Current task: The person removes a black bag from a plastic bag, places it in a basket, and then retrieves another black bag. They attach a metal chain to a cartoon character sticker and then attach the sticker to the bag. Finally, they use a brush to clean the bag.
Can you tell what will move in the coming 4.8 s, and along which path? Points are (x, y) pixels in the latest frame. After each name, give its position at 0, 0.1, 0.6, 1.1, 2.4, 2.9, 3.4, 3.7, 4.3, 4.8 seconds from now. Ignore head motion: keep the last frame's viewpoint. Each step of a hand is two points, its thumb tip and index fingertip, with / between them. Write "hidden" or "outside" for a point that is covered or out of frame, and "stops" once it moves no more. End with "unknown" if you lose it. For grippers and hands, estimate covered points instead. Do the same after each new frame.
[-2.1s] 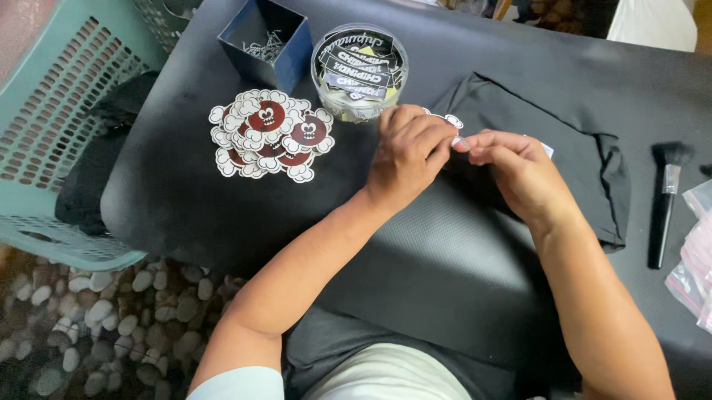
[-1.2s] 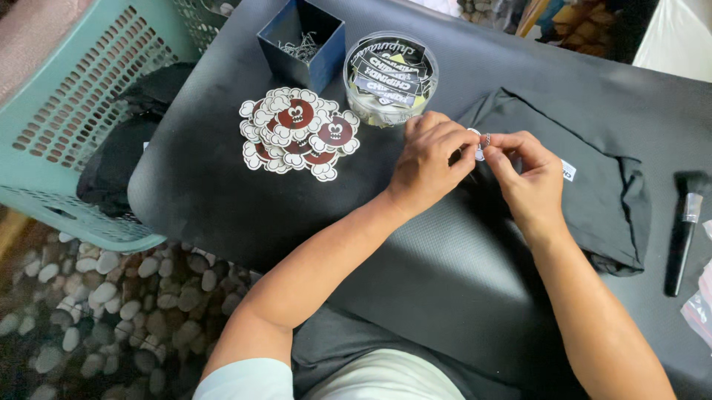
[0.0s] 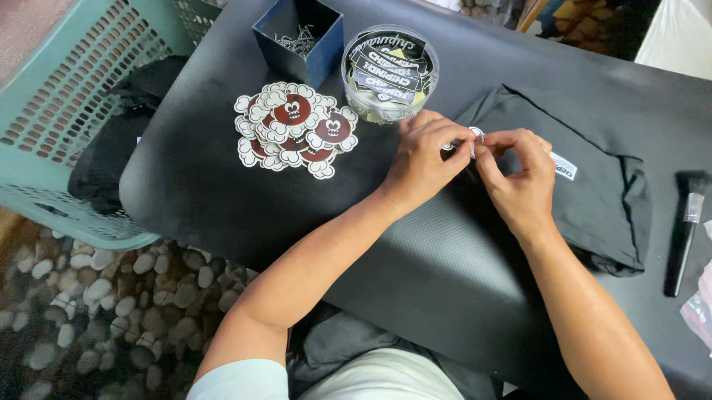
small metal chain: (478, 139) (479, 136) (472, 137) (471, 139) (466, 142) (464, 142) (466, 145) (467, 145) (474, 144) (475, 145)
left hand: (470, 143)/(474, 138) (469, 143)/(474, 138) (468, 143)/(471, 138) (472, 146)/(467, 140) (465, 149)/(459, 143) (462, 149)/(456, 146) (460, 144)/(456, 140) (460, 145)/(458, 139) (471, 148)/(469, 145) (474, 149)/(473, 146)
right hand: (480, 145)/(484, 143) (480, 144)/(482, 141) (475, 142)/(478, 137) (472, 146)/(472, 137) (471, 147)/(471, 136) (473, 146)/(471, 141) (471, 152)/(477, 150) stops

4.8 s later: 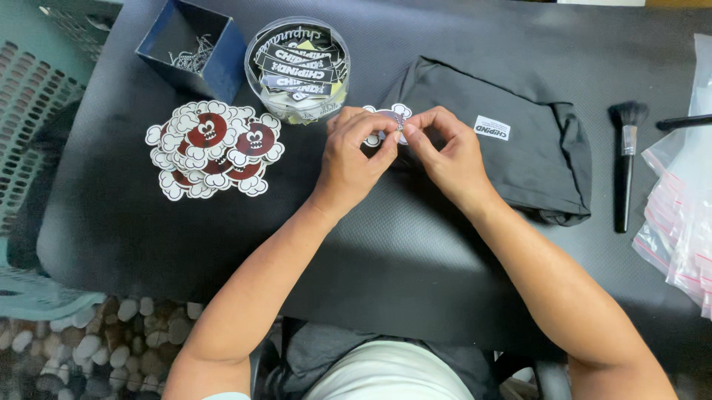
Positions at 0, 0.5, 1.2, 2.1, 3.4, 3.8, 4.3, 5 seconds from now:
left hand: (399, 133)/(397, 130) (400, 133)/(398, 129) (402, 130)/(400, 125) (399, 128)/(397, 122) (400, 128)/(394, 126) (398, 125)/(394, 127) (392, 122)/(394, 128) (391, 121)/(393, 124)

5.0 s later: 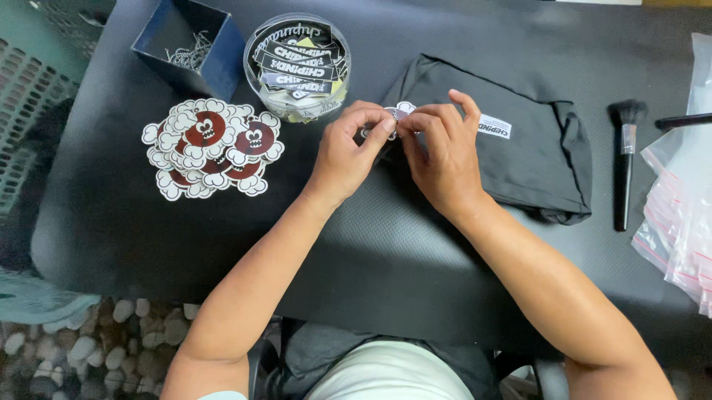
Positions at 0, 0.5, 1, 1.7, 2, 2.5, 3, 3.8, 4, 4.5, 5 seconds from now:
red and white cartoon skull tag: (388, 121) (388, 117) (388, 121) (391, 120) (389, 121) (389, 127) (389, 135) (388, 142) (386, 141) (384, 142) (379, 132)
left hand: (392, 120)/(394, 123) (392, 120)/(393, 121) (397, 121)/(397, 124) (402, 132)/(406, 122) (402, 133)/(404, 126) (403, 136)/(400, 132) (407, 134)/(402, 131) (408, 132)/(404, 130) (410, 135)/(400, 136) (405, 134)/(402, 131) (403, 128)/(398, 122)
right hand: (402, 122)/(405, 120) (400, 123)/(406, 120) (402, 124)/(408, 121) (410, 122)/(415, 125) (411, 125)/(416, 125) (412, 129)/(412, 127) (415, 127)/(414, 129) (415, 127)/(413, 130) (416, 128)/(412, 130) (414, 130)/(408, 131) (394, 138)/(400, 140)

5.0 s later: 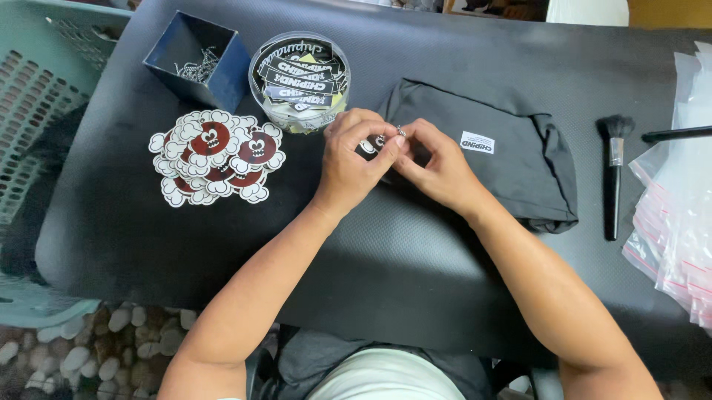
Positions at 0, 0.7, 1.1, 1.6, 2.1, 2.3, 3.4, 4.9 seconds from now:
red and white cartoon skull tag: (377, 142) (378, 144) (383, 151) (416, 127) (407, 151) (414, 152) stops
small metal chain: (399, 131) (401, 134) (380, 170) (405, 149) hidden hidden (400, 173) (400, 173)
black makeup brush: (614, 177) (614, 177) (614, 177) (614, 177) (614, 177) (614, 177) (606, 136) (463, 149)
left hand: (400, 139)/(395, 133) (399, 139)/(393, 138) (373, 123)/(381, 111) (394, 140)/(391, 121) (396, 148)/(386, 135) (401, 136)/(395, 122) (451, 73)/(438, 77) (453, 46)/(453, 73)
right hand: (392, 149)/(397, 150) (394, 146)/(403, 156) (408, 146)/(418, 128) (423, 120)/(442, 108) (427, 138)/(431, 127) (447, 123)/(449, 113) (626, 135)/(622, 131) (489, 163)/(485, 142)

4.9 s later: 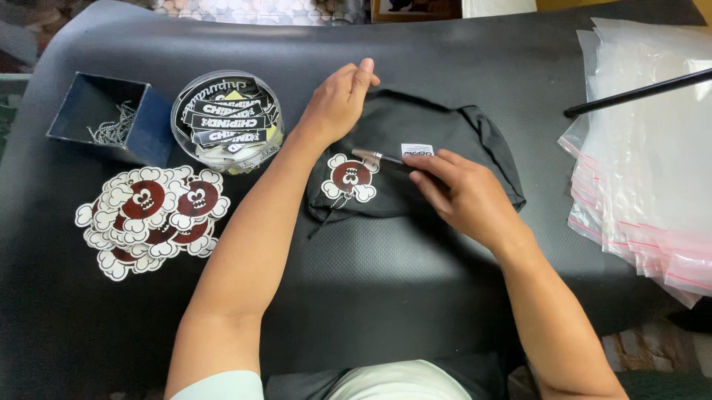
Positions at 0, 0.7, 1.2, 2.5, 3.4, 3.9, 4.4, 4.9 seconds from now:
black makeup brush: (398, 162) (558, 173) (536, 142) (492, 162) (461, 120) (521, 146) (547, 138) (546, 137)
left hand: (368, 65)/(377, 87) (368, 107)/(365, 89) (336, 122)/(327, 116) (336, 130)/(331, 109) (339, 123)/(324, 99) (344, 134)/(326, 98) (344, 136)/(325, 100) (379, 187)/(357, 152)
right hand: (426, 170)/(419, 150) (562, 175)/(561, 177) (521, 150)/(519, 139) (535, 154)/(523, 152) (443, 135)/(440, 123) (538, 163)/(534, 149) (544, 167)/(543, 148) (508, 187)/(519, 165)

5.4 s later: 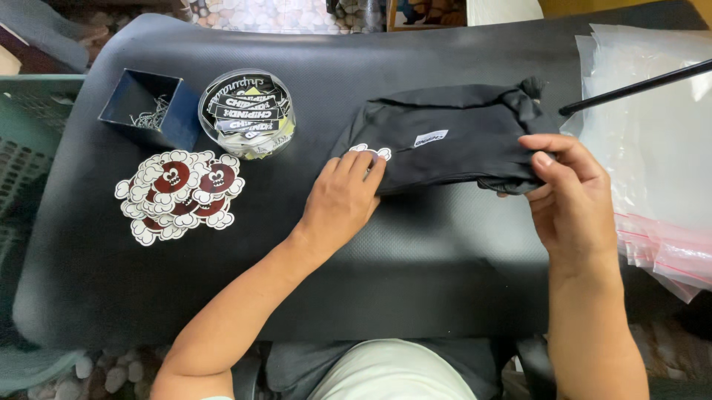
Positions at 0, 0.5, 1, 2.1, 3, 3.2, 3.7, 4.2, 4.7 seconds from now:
red and white cartoon skull tag: (369, 154) hidden hidden hidden hidden hidden hidden hidden (412, 155)
black zippered bag: (436, 139) (419, 136) (396, 161) (396, 161) (396, 161) (396, 161) (396, 161) (402, 152) (486, 113)
black makeup brush: (539, 130) (539, 130) (540, 108) (425, 109) (480, 132) (444, 117) (537, 123) (540, 136) hidden
left hand: (372, 192)/(380, 159) (361, 171)/(357, 176) (362, 206)/(333, 162) (358, 227)/(347, 192) (376, 252)/(345, 189) (366, 246)/(348, 192) (347, 239)/(363, 209) (364, 221)/(377, 206) (325, 182)/(354, 89)
right hand: (535, 158)/(526, 143) (559, 104)/(567, 84) (544, 127)/(544, 117) (438, 122)/(438, 118) (492, 151)/(494, 148) (445, 140)/(456, 147) (545, 146)/(548, 129) (462, 209)/(445, 155) (544, 136)/(572, 186)

